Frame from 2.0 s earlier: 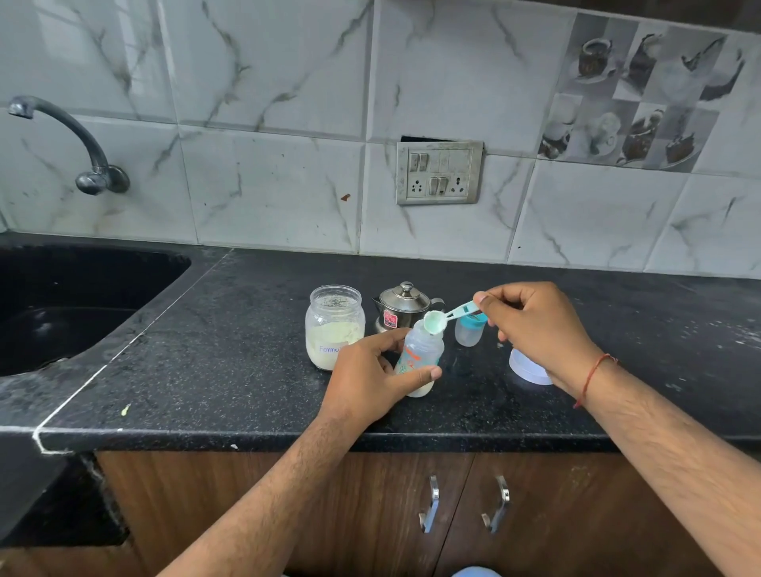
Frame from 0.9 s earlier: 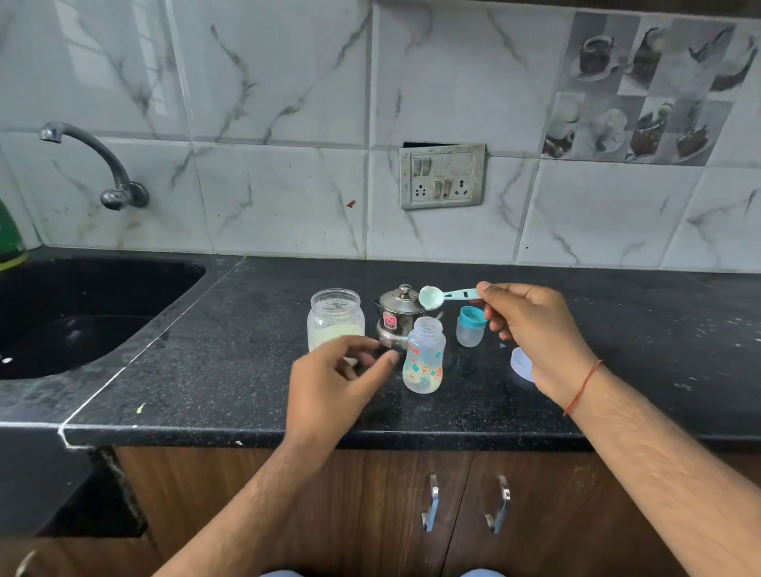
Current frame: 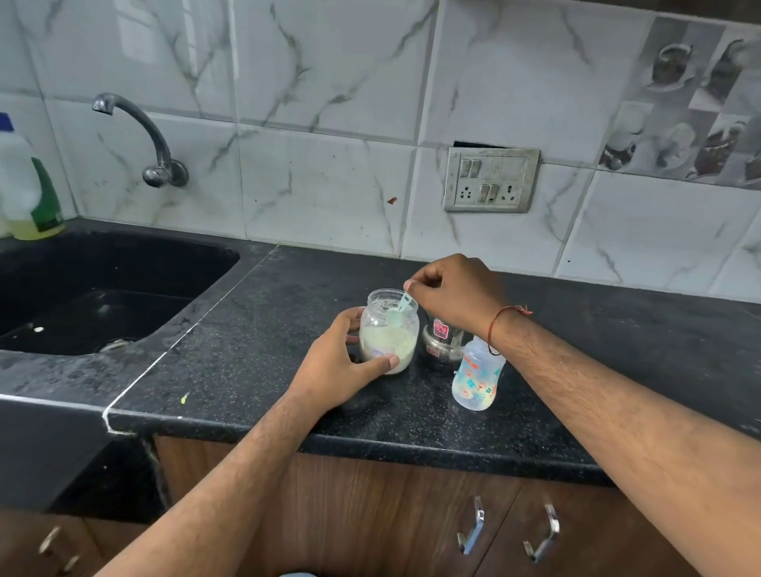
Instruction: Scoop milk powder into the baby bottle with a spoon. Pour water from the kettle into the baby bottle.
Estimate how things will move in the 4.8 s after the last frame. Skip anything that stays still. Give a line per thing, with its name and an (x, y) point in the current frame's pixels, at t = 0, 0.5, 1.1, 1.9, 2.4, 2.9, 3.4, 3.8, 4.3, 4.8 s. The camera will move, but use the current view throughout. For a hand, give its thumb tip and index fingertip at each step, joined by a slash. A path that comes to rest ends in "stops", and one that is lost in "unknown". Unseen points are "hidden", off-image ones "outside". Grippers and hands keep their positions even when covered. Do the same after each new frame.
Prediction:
mint green measuring spoon: (400, 310) (383, 320) stops
small steel kettle: (446, 335) (446, 335) (455, 322) (477, 291) (572, 332) (562, 345) (555, 342) (556, 341) (554, 336) (553, 335)
left hand: (395, 361)/(367, 311) (384, 355)/(352, 303) (498, 392)/(466, 346) (485, 408)/(464, 365) (487, 409)/(463, 364) (487, 411)/(463, 370) stops
right hand: (407, 282)/(409, 290) (475, 280)/(471, 275) (490, 305)/(489, 321) (510, 269)/(503, 283) (600, 277)/(608, 311) (576, 286)/(615, 321) (565, 283)/(608, 305) (560, 283)/(606, 301) (553, 279)/(600, 297) (550, 277)/(599, 293)

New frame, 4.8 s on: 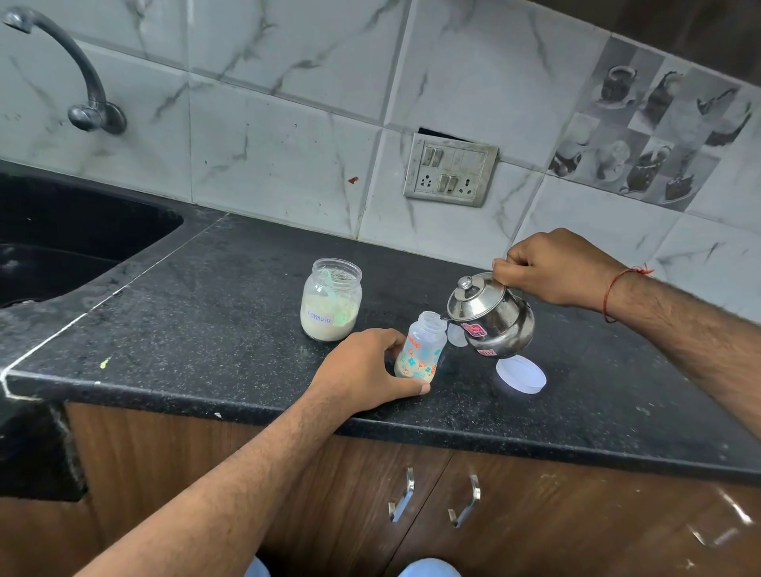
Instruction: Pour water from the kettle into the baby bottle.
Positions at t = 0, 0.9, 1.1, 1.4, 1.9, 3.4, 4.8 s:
right hand: (494, 265)/(535, 282) (492, 260)/(531, 280) (489, 261)/(528, 282) (488, 259)/(526, 280) (488, 258)/(526, 277) (483, 257)/(520, 275) (479, 253)/(520, 266)

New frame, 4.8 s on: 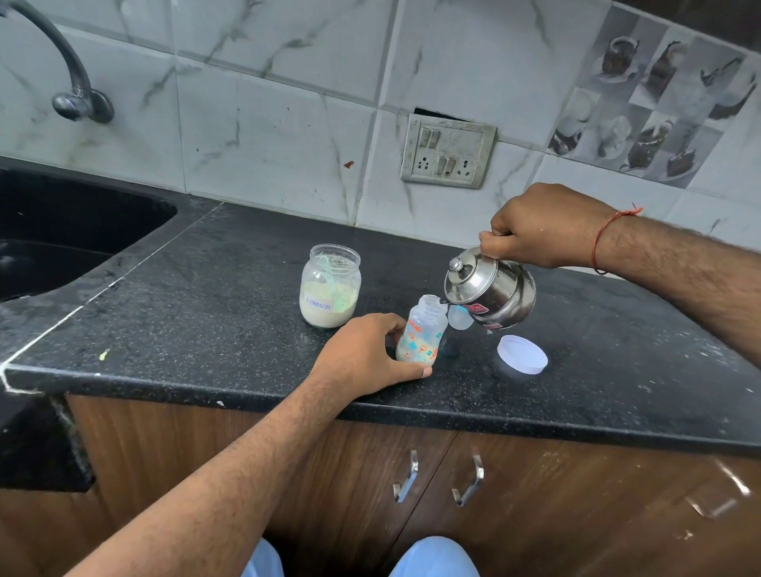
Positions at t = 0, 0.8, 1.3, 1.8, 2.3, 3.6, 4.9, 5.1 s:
right hand: (479, 233)/(521, 246) (478, 232)/(521, 245) (476, 232)/(519, 244) (474, 233)/(517, 243) (474, 231)/(517, 242) (468, 228)/(511, 238) stops

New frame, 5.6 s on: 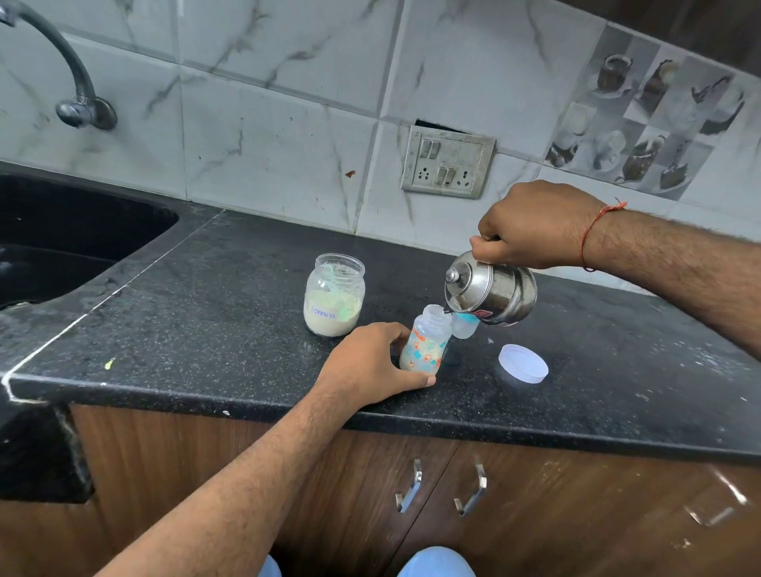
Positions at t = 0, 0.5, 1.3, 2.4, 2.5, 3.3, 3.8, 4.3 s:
right hand: (471, 233)/(512, 241) (471, 227)/(514, 236) (471, 220)/(516, 227) (460, 227)/(498, 230) stops

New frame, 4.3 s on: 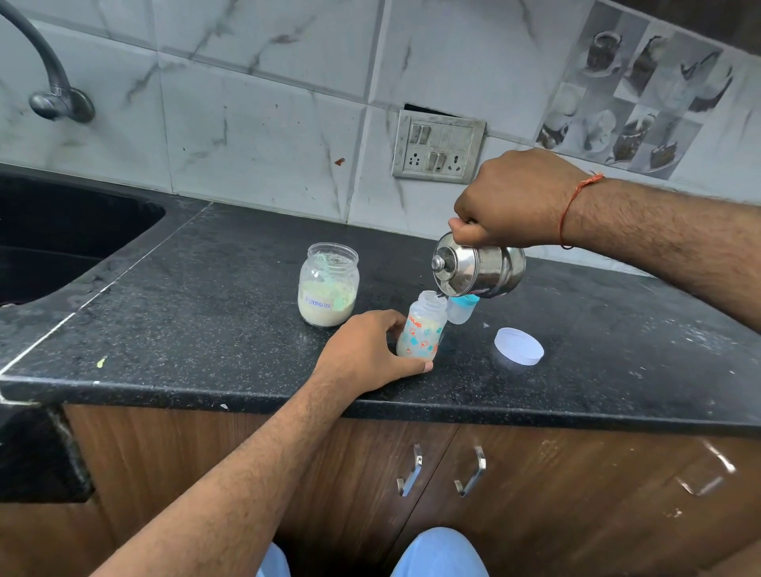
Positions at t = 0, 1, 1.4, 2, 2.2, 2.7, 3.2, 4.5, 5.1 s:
small steel kettle: (478, 267) (480, 266) (478, 266) (479, 266) (479, 267) (479, 267) (479, 268) (489, 273) (492, 298)
right hand: (449, 214)/(486, 215) (449, 216)/(486, 215) (447, 216)/(485, 214) (448, 216)/(487, 214) (448, 216)/(488, 216) (448, 215)/(487, 215) (447, 216)/(487, 216) (468, 219)/(509, 227) (498, 242)/(533, 267)

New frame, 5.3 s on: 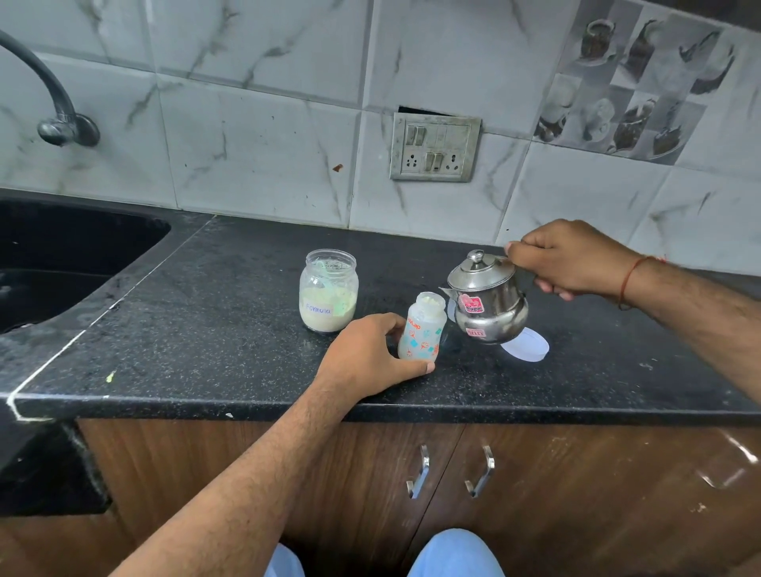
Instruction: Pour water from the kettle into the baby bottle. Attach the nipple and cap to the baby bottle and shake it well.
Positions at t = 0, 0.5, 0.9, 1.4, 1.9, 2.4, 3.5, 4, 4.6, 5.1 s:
small steel kettle: (487, 300) (455, 303) (430, 304) (407, 292) (403, 288) stops
patterned baby bottle: (423, 328) (405, 326) (401, 326) (397, 329) (395, 329) (396, 330) (400, 330) (400, 329) (395, 332) (395, 334)
bottle cap with teal nipple ring: (452, 310) (452, 310) (452, 310) (452, 310) (452, 310) (452, 310) (473, 303) (439, 292) (408, 290) (408, 291)
left hand: (431, 365)/(407, 323) (416, 353)/(391, 333) (413, 358)/(388, 325) (409, 361)/(388, 327) (406, 361)/(386, 325) (407, 361)/(386, 327) (411, 363)/(388, 322) stops
right hand: (507, 248)/(538, 277) (491, 269)/(488, 300) (461, 281)/(453, 306) (437, 266)/(437, 297) (489, 304)/(496, 299) (488, 340)/(515, 304) (458, 315)/(475, 283) (425, 313)/(422, 253) (405, 317)/(416, 278) (405, 315)/(409, 290)

